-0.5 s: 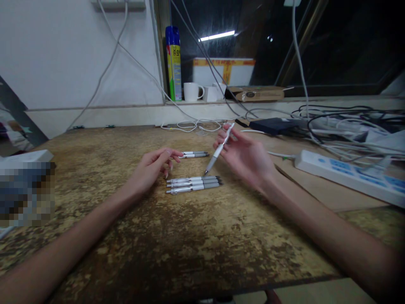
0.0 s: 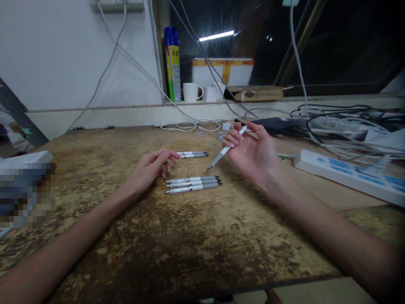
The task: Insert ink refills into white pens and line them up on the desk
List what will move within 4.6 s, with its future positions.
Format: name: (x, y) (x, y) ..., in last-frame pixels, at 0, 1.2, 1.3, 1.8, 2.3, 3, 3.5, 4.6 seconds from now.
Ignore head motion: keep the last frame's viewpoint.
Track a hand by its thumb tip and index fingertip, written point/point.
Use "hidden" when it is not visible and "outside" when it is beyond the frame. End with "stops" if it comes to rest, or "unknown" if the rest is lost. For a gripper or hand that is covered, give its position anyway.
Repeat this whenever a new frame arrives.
white pen with grey grip: (227, 149) (228, 146) (228, 146) (227, 144) (191, 155) (189, 171) (190, 176) (191, 175)
left hand: (173, 152)/(180, 159) (175, 158)/(180, 167) (175, 158)/(180, 167) (176, 157)/(181, 165) (188, 165)/(189, 153) (176, 174)/(176, 175) (175, 175)/(179, 177) (166, 165)/(169, 159)
right hand: (247, 116)/(241, 131) (249, 116)/(244, 124) (249, 115)/(243, 124) (239, 124)/(239, 127) (197, 161)/(198, 157) (205, 170)/(204, 172) (205, 172)/(204, 175) (212, 156)/(208, 151)

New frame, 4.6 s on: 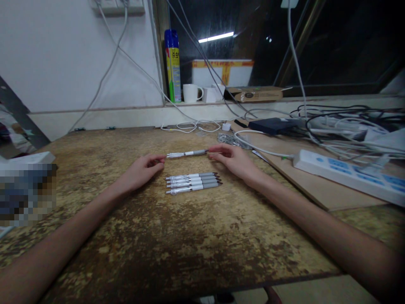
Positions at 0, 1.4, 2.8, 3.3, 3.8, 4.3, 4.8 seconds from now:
white pen with grey grip: (187, 154) (187, 163) (186, 166) (187, 165) (186, 165) (179, 162) (173, 160)
grey pen grip section: hidden hidden hidden hidden hidden (208, 152) (216, 149)
left hand: (167, 165)/(170, 159) (181, 166)/(184, 166) (183, 167)/(180, 178) (183, 166)/(178, 180) (181, 164)/(176, 180) (181, 164)/(187, 161) (175, 163)/(186, 158)
right hand: (212, 156)/(208, 152) (198, 165)/(201, 172) (194, 169)/(192, 167) (195, 167)/(191, 167) (195, 167)/(193, 164) (203, 155)/(198, 154) (212, 149)/(208, 148)

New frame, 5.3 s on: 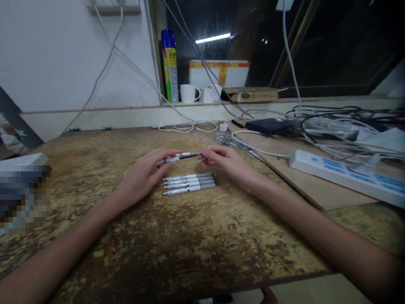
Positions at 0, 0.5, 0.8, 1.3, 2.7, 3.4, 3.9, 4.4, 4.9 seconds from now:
thin ink refill: (187, 156) (192, 148) (188, 150) (189, 152) stops
grey pen grip section: (204, 160) (213, 154) (209, 152) (212, 150) (212, 149) (207, 154) (210, 158) (213, 158) (207, 158)
left hand: (175, 164)/(183, 155) (168, 160)/(173, 153) (170, 161)/(174, 155) (170, 162)/(173, 157) (170, 162)/(174, 157) (168, 162)/(172, 157) (168, 160)/(173, 156) (167, 158)/(173, 156) (173, 160)/(179, 157)
right hand: (201, 152)/(201, 161) (210, 142)/(208, 152) (204, 148)/(204, 154) (204, 153)/(203, 152) (204, 153)/(202, 151) (205, 149)/(203, 155) (207, 145)/(205, 158) (210, 144)/(207, 159) (204, 146)/(204, 160)

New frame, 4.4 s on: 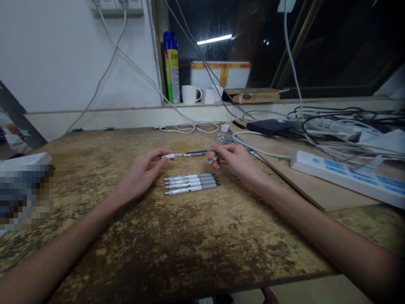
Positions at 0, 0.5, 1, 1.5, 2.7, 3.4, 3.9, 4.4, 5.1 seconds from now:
white pen with grey grip: (167, 157) (171, 158) (175, 163) (171, 159) (180, 165) (183, 166) stops
grey pen grip section: (214, 159) (209, 159) (205, 160) (210, 152) (200, 160) hidden hidden hidden hidden
left hand: (169, 158)/(175, 156) (175, 160)/(181, 158) (179, 166)/(184, 160) (176, 162)/(180, 157) (183, 169)/(189, 163) (184, 170)/(190, 163) stops
right hand: (211, 145)/(208, 160) (206, 147)/(205, 160) (198, 158)/(198, 165) (210, 151)/(204, 150) (194, 163)/(192, 161) (198, 162)/(192, 160) stops

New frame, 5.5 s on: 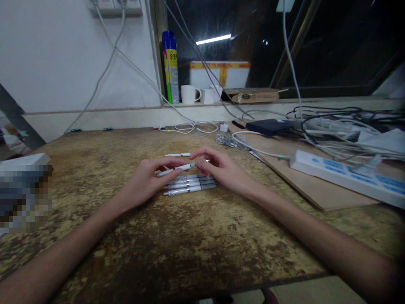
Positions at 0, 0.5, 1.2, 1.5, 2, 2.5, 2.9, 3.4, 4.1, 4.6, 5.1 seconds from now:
white pen with grey grip: (183, 168) (184, 169) (182, 171) (195, 155) (226, 149) (226, 149) (227, 147) (228, 147) (230, 144) (228, 147) (228, 143)
left hand: (185, 171)/(191, 166) (184, 174)/(191, 168) (189, 167)/(190, 163) (183, 160)/(188, 159) (171, 157)/(177, 158) (170, 157)/(176, 160) (169, 159)/(176, 162) (171, 165)/(177, 167) stops
right hand: (196, 161)/(190, 162) (196, 161)/(188, 165) (191, 157)/(187, 153) (210, 135)/(205, 143) (242, 115)/(240, 127) (246, 115)/(243, 125) (248, 113)/(241, 124) (249, 112)/(243, 123) (252, 109)/(243, 122) (247, 113)/(244, 121) (234, 123)/(232, 126)

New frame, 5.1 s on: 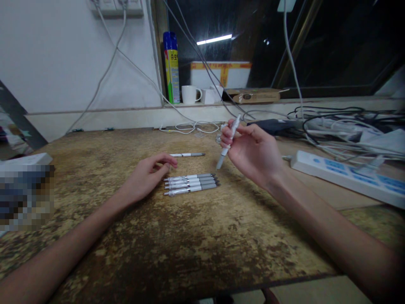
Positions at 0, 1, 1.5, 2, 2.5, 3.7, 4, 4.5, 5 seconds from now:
white pen with grey grip: (228, 143) (189, 168) (188, 170) (188, 173) stops
left hand: (172, 165)/(179, 166) (174, 170)/(175, 169) (174, 174)/(174, 174) (173, 175)/(174, 176) (173, 174)/(174, 175) (165, 169)/(166, 171) (166, 157)/(169, 159) (183, 156)/(182, 155) (186, 158)/(187, 158)
right hand: (234, 124)/(232, 127) (203, 168)/(203, 170) (203, 170)/(201, 172) (205, 172)/(200, 173) (206, 170)/(201, 172) (220, 156)/(214, 157) (219, 157)/(213, 158) (217, 157)/(212, 160) (205, 162)/(201, 160)

